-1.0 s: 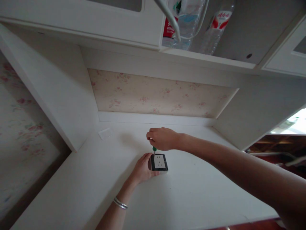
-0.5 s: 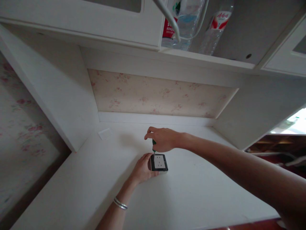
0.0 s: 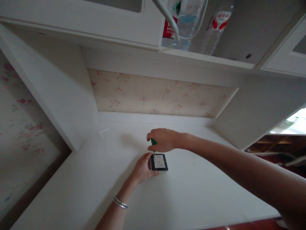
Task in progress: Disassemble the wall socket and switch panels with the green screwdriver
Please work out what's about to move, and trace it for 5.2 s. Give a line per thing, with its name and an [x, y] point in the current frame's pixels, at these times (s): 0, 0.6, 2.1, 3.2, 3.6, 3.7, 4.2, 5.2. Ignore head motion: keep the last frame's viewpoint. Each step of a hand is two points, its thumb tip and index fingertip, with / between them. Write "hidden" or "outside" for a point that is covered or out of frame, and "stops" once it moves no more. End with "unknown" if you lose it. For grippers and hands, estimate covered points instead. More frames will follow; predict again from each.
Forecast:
green-handled screwdriver: [154, 145] [172, 147] [171, 148] [175, 140] [181, 158] [180, 162] [174, 170] [178, 173]
dark-framed socket panel: [159, 162] [160, 162] [160, 162] [159, 162] [159, 162] [159, 161] [157, 157] [153, 152]
white socket back box: hidden [162, 172] [163, 173] [162, 172] [163, 171] [162, 171] [160, 169] [157, 167]
left hand: [159, 173]/[155, 154] [159, 175]/[154, 156] [159, 174]/[154, 155] [159, 175]/[154, 157] [158, 172]/[153, 155] [159, 172]/[153, 155] [158, 167]/[150, 151] [154, 160]/[145, 145]
right hand: [152, 147]/[149, 142] [173, 141]/[171, 142] [171, 147]/[164, 142] [187, 142]/[179, 140] [186, 162]/[185, 159] [185, 167]/[183, 163] [176, 177]/[173, 173] [162, 153]/[159, 149]

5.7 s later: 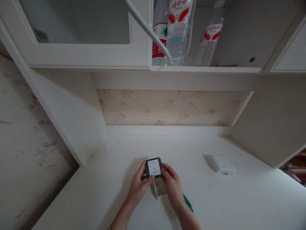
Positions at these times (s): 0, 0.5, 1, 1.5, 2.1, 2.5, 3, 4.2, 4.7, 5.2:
left hand: [153, 175]/[147, 160] [153, 173]/[150, 164] [152, 173]/[150, 165] [152, 174]/[151, 166] [151, 172]/[151, 168] [151, 171]/[152, 167] [151, 171]/[151, 167] [151, 173]/[148, 168] [153, 173]/[153, 171] [152, 174]/[152, 172]

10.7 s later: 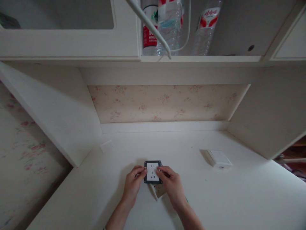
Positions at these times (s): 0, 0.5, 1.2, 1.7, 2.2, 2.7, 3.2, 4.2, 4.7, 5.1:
dark-framed socket panel: [153, 172] [152, 173] [153, 172] [153, 172] [153, 173] [155, 169] [158, 167] [143, 163] [114, 159] [109, 157]
small metal screw: hidden hidden hidden hidden hidden [137, 161] [129, 151] [123, 150] stops
small metal screw: hidden hidden hidden hidden hidden hidden hidden [162, 166] [162, 165] [147, 162]
left hand: [147, 170]/[148, 170] [148, 171]/[146, 174] [147, 170]/[149, 168] [148, 171]/[145, 176] [147, 171]/[148, 169] [138, 161]/[139, 161] [133, 152]/[133, 151] [138, 166]/[139, 177] [111, 161]/[113, 169] [108, 161]/[108, 168]
right hand: [158, 170]/[156, 170] [157, 170]/[156, 170] [158, 170]/[156, 170] [157, 170]/[156, 170] [157, 170]/[156, 170] [161, 169]/[160, 168] [165, 167]/[162, 165] [167, 166]/[166, 160] [161, 170]/[161, 167] [139, 163]/[137, 161]

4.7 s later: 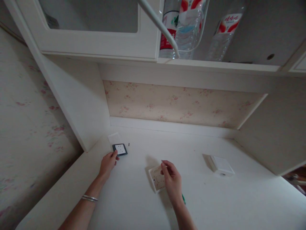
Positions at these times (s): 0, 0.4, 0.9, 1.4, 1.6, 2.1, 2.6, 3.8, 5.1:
green-handled screwdriver: [184, 199] [184, 199] [184, 199] [184, 199] [184, 199] [184, 199] [172, 184] stops
dark-framed socket panel: [120, 149] [116, 147] [119, 140] [121, 132] stops
white socket back box: [158, 178] [158, 178] [158, 178] [158, 178] [158, 178] [159, 177] [148, 181] [105, 141] [103, 141]
small metal screw: [163, 162] [147, 157] [136, 146] [128, 138] [120, 141] stops
left hand: [117, 151]/[118, 158] [114, 150]/[113, 157] [116, 143]/[114, 147] [119, 135]/[118, 139] [117, 140]/[118, 141] [152, 189]/[153, 177] [148, 205]/[145, 187] [108, 145]/[108, 141] [119, 146]/[125, 143]
right hand: [163, 165]/[162, 163] [142, 156]/[141, 154] [133, 150]/[131, 149] [127, 141]/[127, 140] [137, 143]/[136, 145] [176, 179]/[173, 176] [173, 194]/[172, 181] stops

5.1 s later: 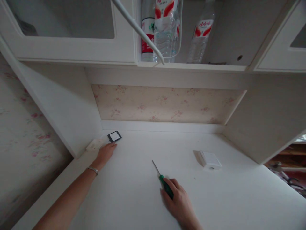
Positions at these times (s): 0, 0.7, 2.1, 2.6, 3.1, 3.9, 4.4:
green-handled screwdriver: [163, 181] [169, 179] [167, 176] [169, 180] [166, 178] [165, 179] [168, 188]
white switch panel with box: [210, 160] [210, 160] [209, 160] [180, 158] [147, 175] [148, 178] [147, 181]
left hand: [110, 149]/[117, 145] [146, 177]/[150, 174] [213, 171]/[203, 155] [177, 169]/[171, 148] [141, 188]/[140, 164] [141, 192]/[142, 168] [142, 192]/[142, 166]
right hand: [165, 190]/[163, 179] [172, 185]/[170, 178] [171, 187]/[168, 179] [169, 186]/[168, 178] [167, 184]/[168, 177] [166, 182]/[167, 177] [150, 192]/[151, 179]

